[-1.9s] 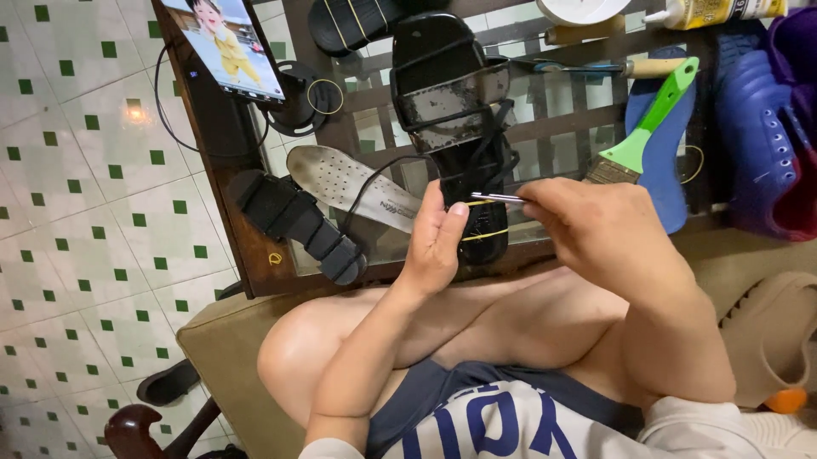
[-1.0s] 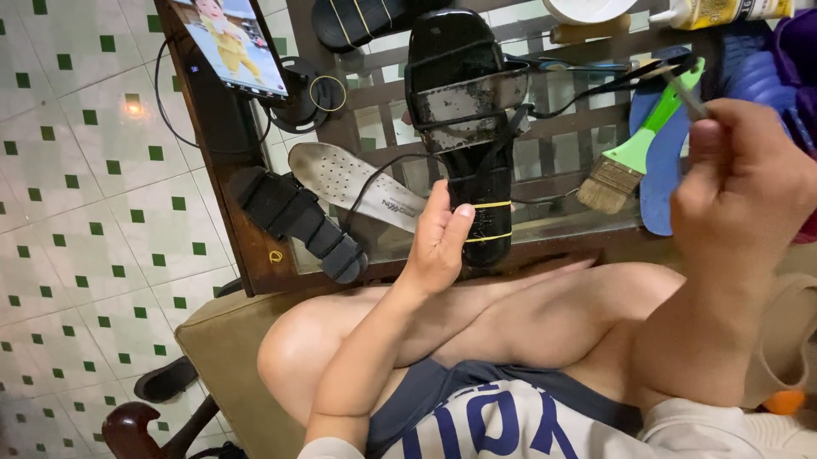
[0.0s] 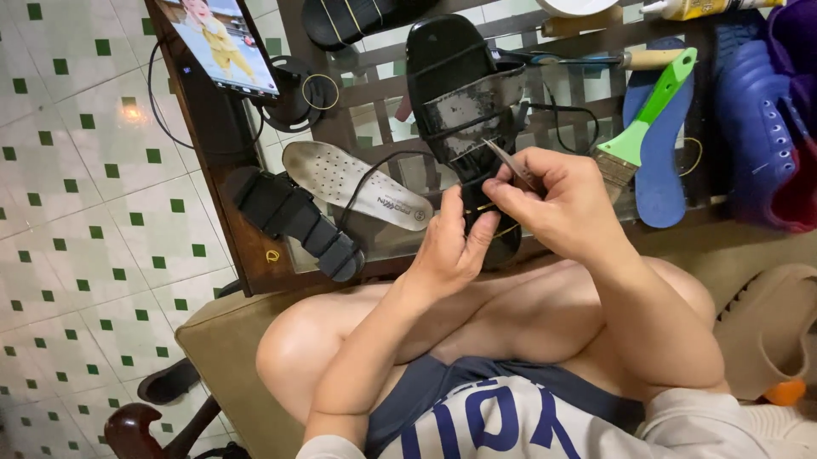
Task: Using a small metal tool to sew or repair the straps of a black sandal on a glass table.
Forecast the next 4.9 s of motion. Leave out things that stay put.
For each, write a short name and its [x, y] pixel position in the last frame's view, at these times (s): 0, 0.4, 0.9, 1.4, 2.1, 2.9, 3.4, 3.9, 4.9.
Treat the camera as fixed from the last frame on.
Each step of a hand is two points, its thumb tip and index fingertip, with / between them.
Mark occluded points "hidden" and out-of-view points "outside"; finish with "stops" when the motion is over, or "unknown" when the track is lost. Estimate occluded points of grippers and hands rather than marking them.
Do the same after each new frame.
black sandal wrapped with cord and rubber bands: [468, 131] [459, 131] [451, 134] [451, 134] [464, 115] [532, 77] [581, 53] [648, 70] [637, 51]
metal tweezers: [513, 166] [504, 167] [495, 210] [496, 208] [520, 147] [584, 128] [623, 106] [698, 92] [677, 88]
left hand: [493, 214]/[483, 199] [461, 207]/[471, 187] [511, 243]/[484, 185] [515, 245]/[488, 178] [515, 246]/[479, 155] [216, 79]/[174, 29] [508, 329]/[529, 338] [479, 303]/[491, 282] [292, 79]/[203, 68]
right hand: [501, 190]/[499, 190] [484, 187]/[487, 190] [480, 218]/[476, 206] [484, 215]/[482, 208] [498, 182]/[496, 194] [544, 158]/[538, 158] [581, 127]/[571, 128] [650, 113]/[630, 112] [626, 99]/[617, 114]

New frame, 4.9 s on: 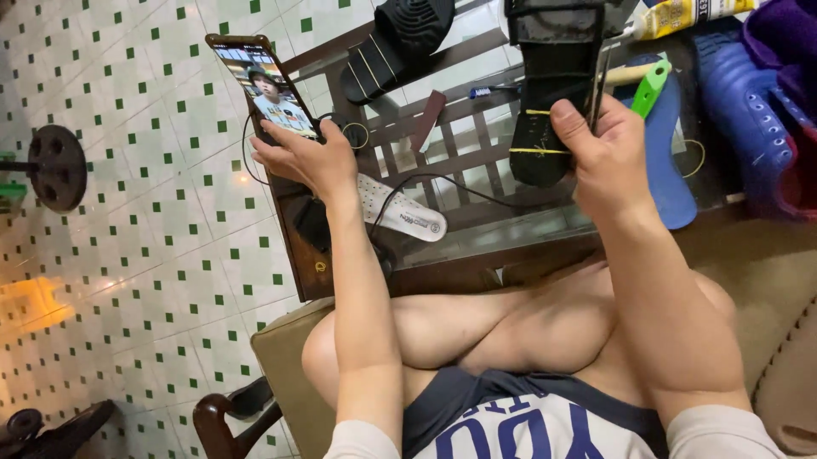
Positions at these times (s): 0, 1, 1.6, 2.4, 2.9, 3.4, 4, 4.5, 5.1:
black sandal wrapped with cord and rubber bands: [558, 66] [548, 62] [553, 57] [550, 55] [547, 56] [547, 56] [534, 62] [545, 74] [467, 116]
metal tweezers: [599, 89] [585, 93] [591, 90] [588, 88] [584, 91] [583, 91] [572, 95] [588, 97] [521, 141]
left hand: [327, 125]/[268, 122] [332, 146]/[268, 138] [294, 116]/[240, 88] [272, 114]/[250, 88] [329, 117]/[230, 98] [329, 120]/[233, 96] unknown
right hand: [558, 103]/[557, 117] [549, 101]/[551, 118] [557, 109]/[553, 108] [552, 102]/[551, 118] [549, 103]/[548, 115] [549, 105]/[548, 117] [541, 107]/[542, 123] [555, 119]/[549, 127] [497, 159]/[503, 174]

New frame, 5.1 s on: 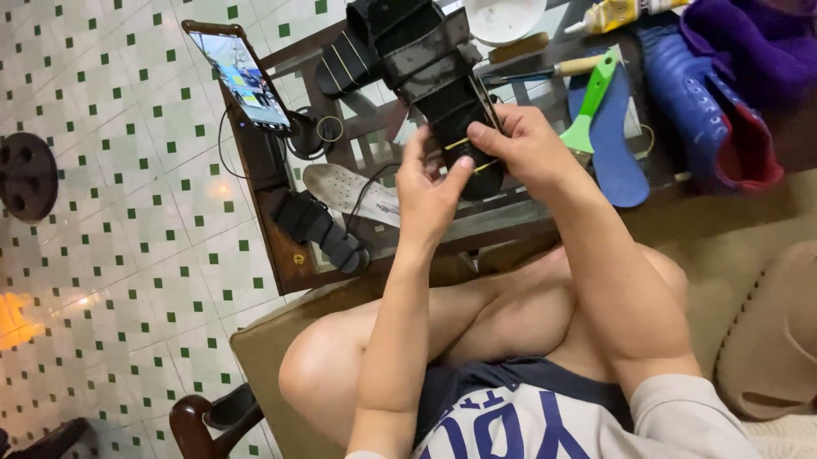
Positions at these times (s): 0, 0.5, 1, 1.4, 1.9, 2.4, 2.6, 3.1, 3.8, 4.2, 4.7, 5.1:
black sandal wrapped with cord and rubber bands: [434, 83] [429, 88] [423, 99] [417, 93] [427, 83] [438, 96] [436, 102] [431, 108] [404, 118] [412, 111] [415, 104] [424, 111]
metal tweezers: [486, 105] [489, 92] [479, 105] [458, 146] [456, 157] [460, 159] [451, 166] [447, 148] [431, 166] [423, 174] [449, 154] [442, 167]
left hand: [468, 163]/[435, 123] [456, 165]/[445, 132] [436, 161]/[441, 137] [453, 176]/[441, 134] [452, 169]/[444, 130] [438, 167]/[447, 143] [433, 174]/[442, 149] [451, 191]/[441, 153] [468, 209]/[430, 165] [467, 201]/[436, 165] [448, 186]/[437, 154] [438, 176]/[441, 156]
right hand: [465, 123]/[471, 139] [454, 109]/[467, 119] [448, 134]/[456, 119] [448, 152]/[441, 146] [455, 137]/[441, 139] [461, 148]/[444, 145] [454, 154]/[442, 154] [431, 157]/[433, 145] [417, 170]/[418, 166] [419, 183]/[418, 175] [438, 155]/[428, 150] [449, 161]/[436, 155]

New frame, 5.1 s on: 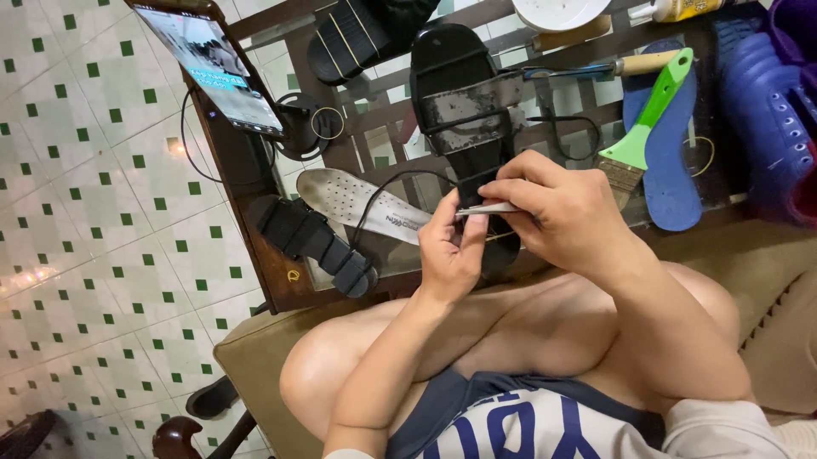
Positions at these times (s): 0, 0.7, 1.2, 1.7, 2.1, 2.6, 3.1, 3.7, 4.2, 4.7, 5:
black sandal wrapped with cord and rubber bands: [467, 135] [465, 128] [470, 128] [478, 124] [476, 123] [478, 123] [465, 128] [491, 141] [473, 147] stops
metal tweezers: [492, 209] [488, 240] [493, 236] [498, 231] [480, 239] [482, 241] [557, 170] [532, 167] [550, 157] [522, 180] [510, 186]
left hand: [481, 214]/[481, 187] [475, 218]/[476, 189] [475, 217]/[476, 190] [481, 215]/[481, 195] [469, 207]/[473, 195] [469, 212]/[476, 195] [461, 218]/[462, 196] [491, 226]/[476, 199] [491, 227]/[471, 200] [472, 222]/[463, 201] [476, 221]/[467, 202]
right hand: [498, 202]/[485, 196] [489, 208]/[497, 206] [489, 207]/[493, 204] [493, 208]/[496, 206] [485, 212]/[493, 204] [487, 213]/[496, 205] [535, 172]/[528, 159] [526, 180]/[526, 183] [524, 181]/[518, 165] [498, 206]/[500, 192] [494, 210]/[498, 208]

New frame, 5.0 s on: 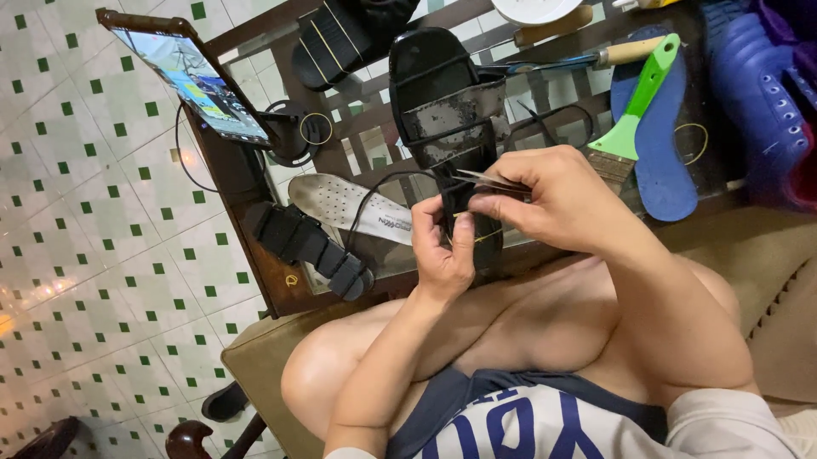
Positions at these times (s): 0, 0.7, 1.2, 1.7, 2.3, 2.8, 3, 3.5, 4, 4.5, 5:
black sandal wrapped with cord and rubber bands: [453, 140] [456, 140] [455, 139] [447, 144] [453, 136] [425, 140] [426, 142] [436, 138] [432, 132] stops
metal tweezers: [493, 182] [488, 176] [491, 186] [483, 183] [502, 175] [497, 229] [492, 251] [502, 268] [522, 256] [502, 245] [477, 255]
left hand: [464, 218]/[455, 199] [466, 218]/[459, 198] [470, 220]/[458, 191] [457, 209]/[458, 190] [463, 213]/[458, 187] [433, 224]/[435, 179] [418, 219]/[433, 183] [459, 235]/[443, 196] [452, 232]/[436, 190] [454, 236]/[432, 194] [460, 230]/[436, 186]
right hand: [478, 207]/[483, 205] [483, 188]/[477, 188] [481, 190]/[478, 187] [474, 193]/[470, 186] [481, 181]/[481, 188] [485, 232]/[477, 234] [483, 251]/[478, 248] [493, 266]/[492, 264] [517, 272]/[479, 243] [484, 218]/[466, 209] [475, 206]/[467, 201]

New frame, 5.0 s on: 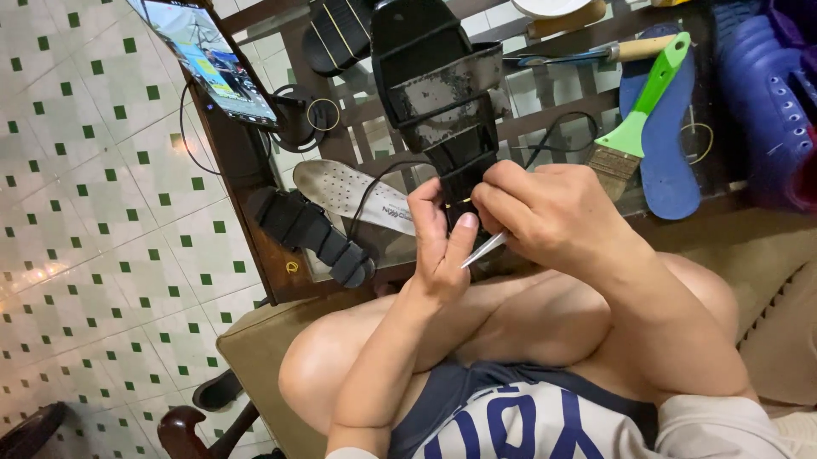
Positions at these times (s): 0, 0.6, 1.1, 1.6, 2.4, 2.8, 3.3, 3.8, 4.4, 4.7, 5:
black sandal wrapped with cord and rubber bands: [443, 117] [473, 116] [483, 122] [458, 120] [429, 119] [424, 119] [438, 122] [444, 123] stops
metal tweezers: [488, 247] [491, 254] [496, 271] [473, 264] [475, 204] [483, 192] [473, 196] [474, 188] [470, 183] stops
left hand: [468, 223]/[446, 178] [476, 226]/[465, 183] [476, 225]/[467, 190] [459, 207]/[449, 192] [443, 198]/[432, 191] [443, 196]/[434, 190] [450, 199]/[435, 192] [450, 200]/[436, 188] [448, 210]/[440, 182] [448, 203]/[439, 179] [444, 199]/[440, 180]
right hand: [487, 198]/[480, 192] [486, 215]/[489, 195] [484, 238]/[489, 221] [468, 229]/[470, 220] [492, 199]/[491, 201] [492, 195]/[499, 187] [492, 195]/[495, 192] [518, 191]/[493, 178] [514, 181]/[491, 173] stops

